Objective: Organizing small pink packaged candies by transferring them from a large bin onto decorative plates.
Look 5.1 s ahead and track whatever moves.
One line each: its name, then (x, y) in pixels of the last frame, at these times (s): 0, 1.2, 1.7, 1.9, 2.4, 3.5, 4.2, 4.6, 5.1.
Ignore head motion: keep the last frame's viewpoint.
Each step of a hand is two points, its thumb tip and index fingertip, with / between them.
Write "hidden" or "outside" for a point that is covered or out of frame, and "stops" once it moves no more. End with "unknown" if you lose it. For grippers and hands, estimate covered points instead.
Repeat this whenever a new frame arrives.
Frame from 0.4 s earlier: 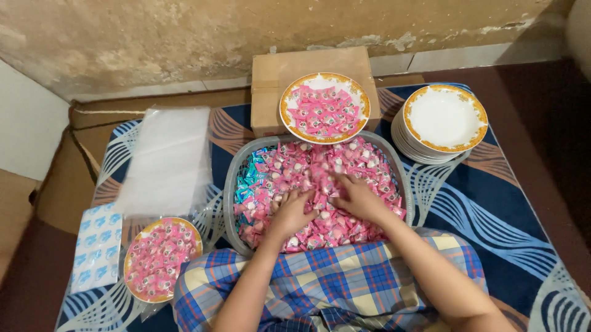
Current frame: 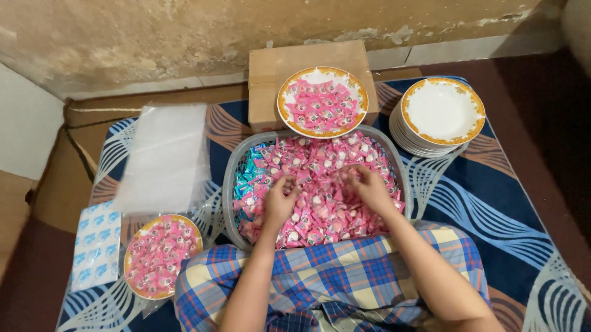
pink wrapped candy: (351, 174) (348, 113) (350, 115) (350, 115) (350, 115) hidden hidden hidden hidden
pink wrapped candy: (291, 185) (292, 183) (314, 119) (312, 103) hidden hidden hidden hidden hidden
pink wrapped candy: hidden hidden hidden hidden hidden hidden (347, 183) (352, 168) (353, 129)
left hand: (300, 190)/(296, 182) (300, 186)/(300, 174) (314, 123)/(320, 113) (315, 104)/(321, 100) (299, 163)/(287, 154) (304, 189)/(301, 174) (301, 186)/(300, 175) (302, 187)/(303, 178) (296, 184)/(298, 173)
right hand: (346, 177)/(343, 173) (356, 130)/(351, 110) (369, 162)/(367, 152) (366, 169)/(364, 158) (354, 182)/(355, 159) (353, 179)/(354, 154) (347, 192)/(345, 179) (348, 176)/(349, 165) (353, 137)/(350, 131)

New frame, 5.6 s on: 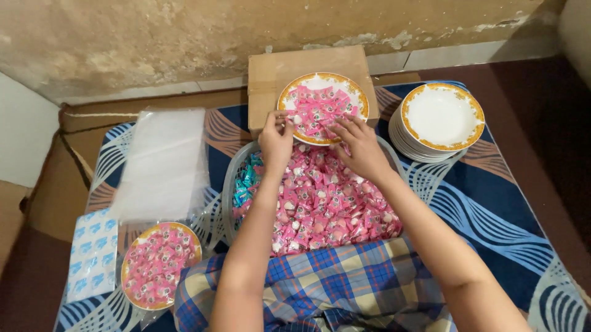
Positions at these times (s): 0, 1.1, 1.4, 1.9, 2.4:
pink wrapped candy: (294, 120) (298, 102) (291, 110) stops
left hand: (290, 123)/(288, 115) (297, 102)/(296, 102) (283, 106)/(276, 107) (313, 213)/(309, 187) (306, 199)/(303, 187)
right hand: (335, 146)/(330, 128) (359, 162)/(356, 152) (365, 176)/(363, 164) (340, 212)/(334, 195) (341, 194)/(337, 173)

